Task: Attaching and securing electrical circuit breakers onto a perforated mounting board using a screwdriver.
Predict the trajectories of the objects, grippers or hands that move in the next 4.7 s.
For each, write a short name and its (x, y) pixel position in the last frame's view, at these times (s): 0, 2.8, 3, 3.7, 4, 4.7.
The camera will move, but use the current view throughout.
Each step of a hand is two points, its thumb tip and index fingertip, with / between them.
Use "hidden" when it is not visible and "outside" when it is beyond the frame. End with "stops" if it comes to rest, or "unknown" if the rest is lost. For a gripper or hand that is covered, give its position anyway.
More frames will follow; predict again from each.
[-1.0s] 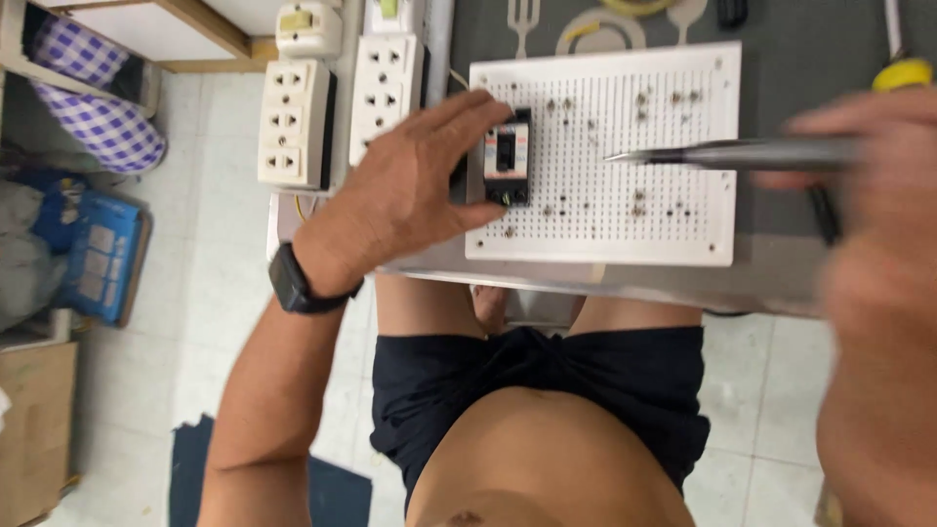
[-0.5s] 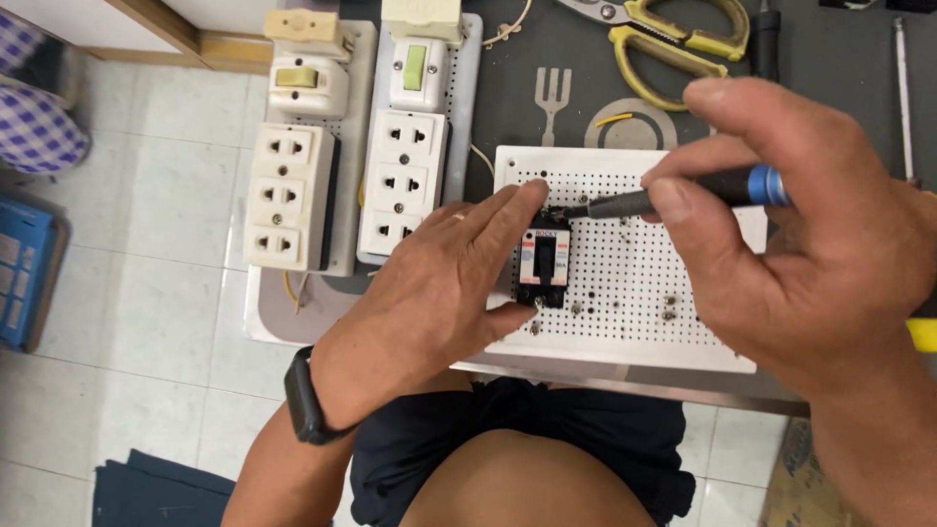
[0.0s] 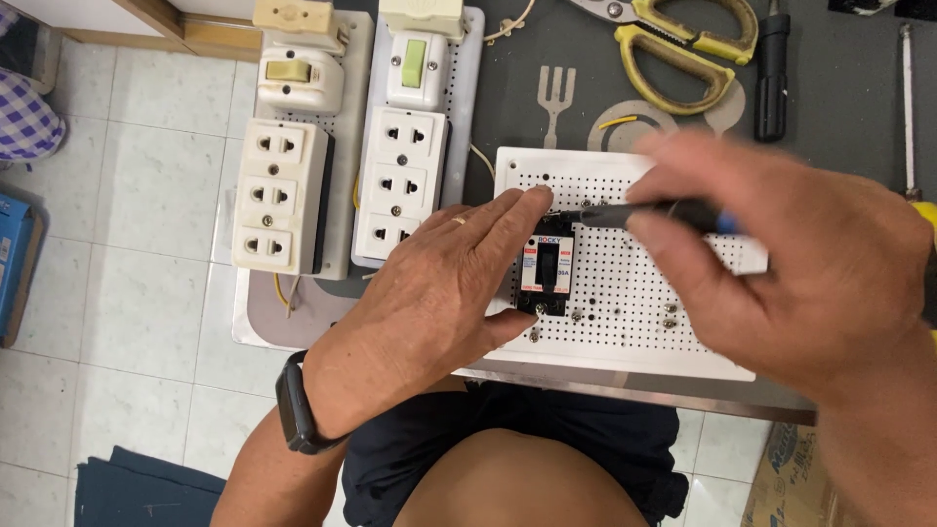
black screwdriver with blue cap: (659, 217) hidden (599, 296) (620, 316) (634, 275) (618, 323)
left hand: (525, 322)/(542, 191) (528, 319)/(540, 196) (518, 310)/(543, 208) (516, 312)/(534, 211) stops

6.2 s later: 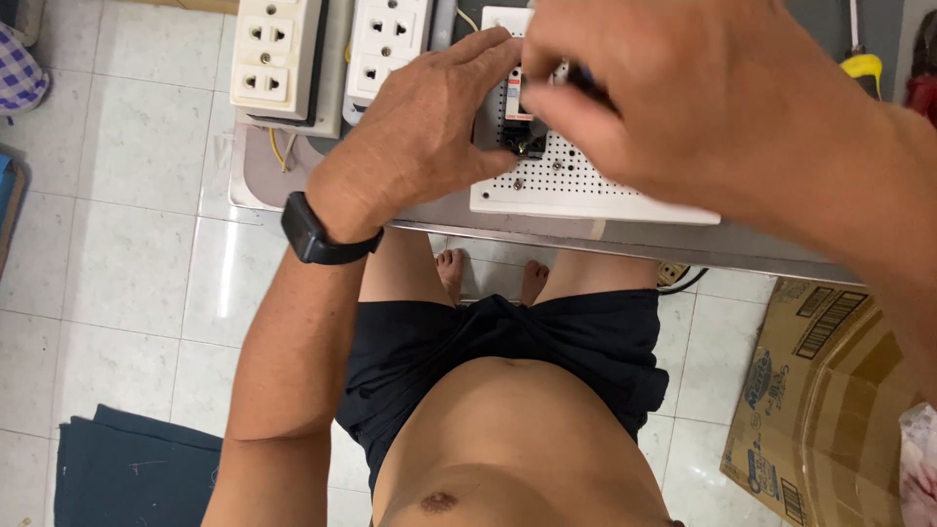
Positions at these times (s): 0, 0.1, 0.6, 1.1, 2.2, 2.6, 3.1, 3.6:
black screwdriver with blue cap: (577, 85) (565, 73) (577, 83) (588, 91) (573, 102) (571, 114) (583, 113) (658, 22)
circuit breaker with white label: (518, 105) (522, 105) (519, 114) (534, 104) (537, 105) (533, 106) (542, 106) (540, 103)
left hand: (511, 160)/(535, 43) (498, 159)/(538, 36) (489, 155)/(542, 28) (499, 154)/(526, 39) (503, 153)/(529, 48) (503, 154)/(527, 47) (506, 151)/(532, 48) (525, 160)/(531, 33)
right hand: (540, 86)/(577, 85) (552, 76)/(546, 36) unknown

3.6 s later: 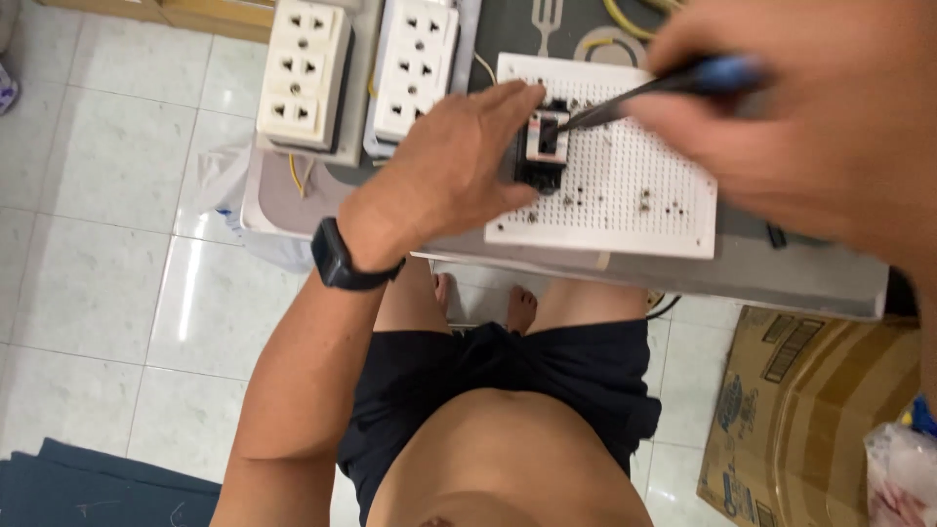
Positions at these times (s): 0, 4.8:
black screwdriver with blue cap: (666, 88) (585, 75)
left hand: (531, 195)/(540, 83) (536, 204)/(537, 103)
right hand: (638, 96)/(667, 87) (584, 54)/(676, 57)

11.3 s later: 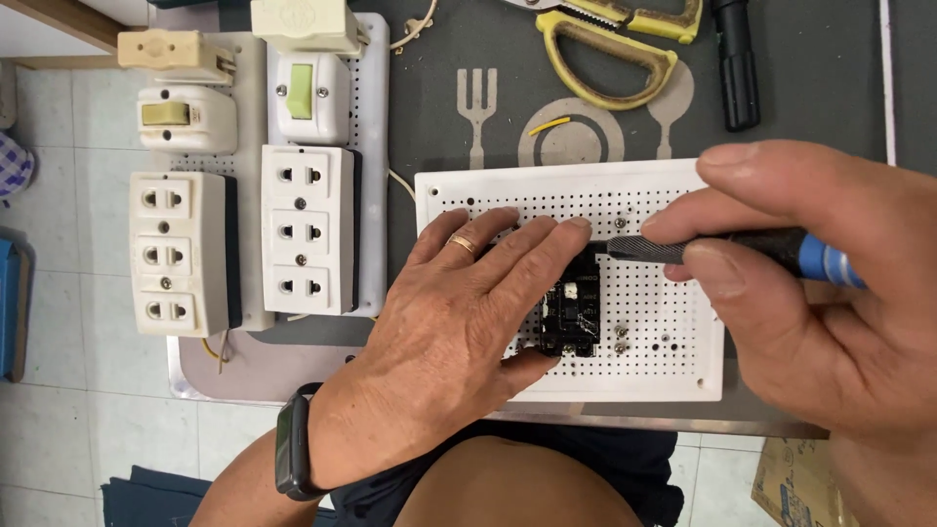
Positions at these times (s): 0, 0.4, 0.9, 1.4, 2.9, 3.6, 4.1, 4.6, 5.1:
black screwdriver with blue cap: (732, 252) (732, 239) (731, 222) (708, 158) (672, 271) (622, 264) (620, 277) (618, 290) (692, 387)
black circuit breaker: (574, 303) (563, 323) (571, 302) (567, 300) (633, 439) (582, 308) (577, 303) (569, 305) (571, 295)
left hand: (545, 362)/(577, 226) (540, 356)/(571, 240) (545, 360)/(581, 231) (541, 358)/(578, 229) (571, 501)/(555, 399) (571, 365)/(586, 236) (558, 355)/(574, 232) (551, 354)/(561, 240) (554, 350)/(571, 242)
right hand: (707, 250)/(726, 164) (616, 316)/(560, 296) (765, 184)/(763, 134) (738, 94)/(737, 72) (655, 284)/(673, 258) (605, 273)/(730, 251) unknown

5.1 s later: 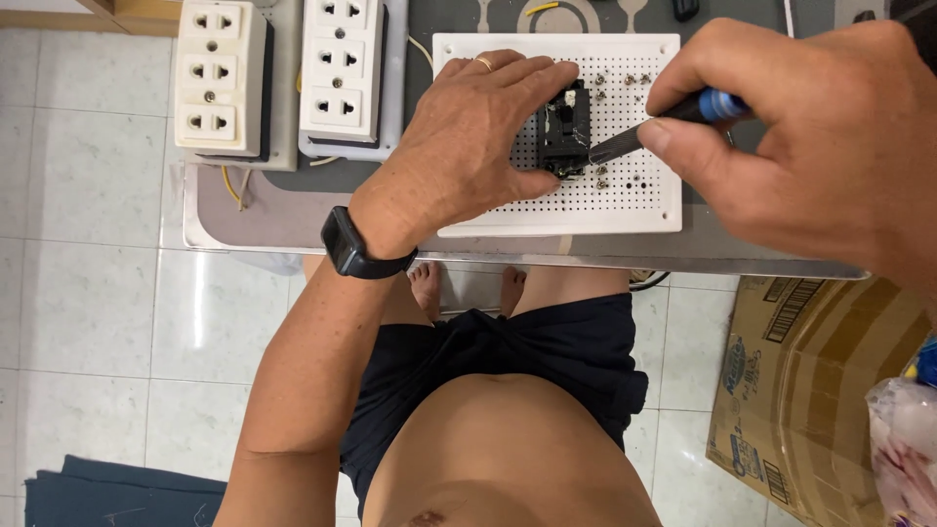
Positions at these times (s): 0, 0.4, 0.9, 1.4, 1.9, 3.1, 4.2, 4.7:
black screwdriver with blue cap: (666, 123) (652, 125) (618, 125) hidden hidden hidden hidden hidden
black circuit breaker: (565, 129) (564, 130) (563, 134) (542, 152) (564, 147) (575, 136) (555, 148) (566, 138)
left hand: (550, 183)/(568, 66) (551, 183)/(572, 65) (545, 178)/(579, 83) (535, 188)/(571, 107) (528, 166)/(548, 123) (536, 164)/(543, 119) (540, 174)/(577, 103) (538, 172)/(564, 105)
right hand: (648, 120)/(665, 111) (591, 136)/(727, 120) (575, 139)/(705, 110) (648, 163)/(626, 176) (601, 150)/(640, 149) (612, 164)/(709, 164) (650, 134)/(640, 164) (662, 150)/(650, 191)

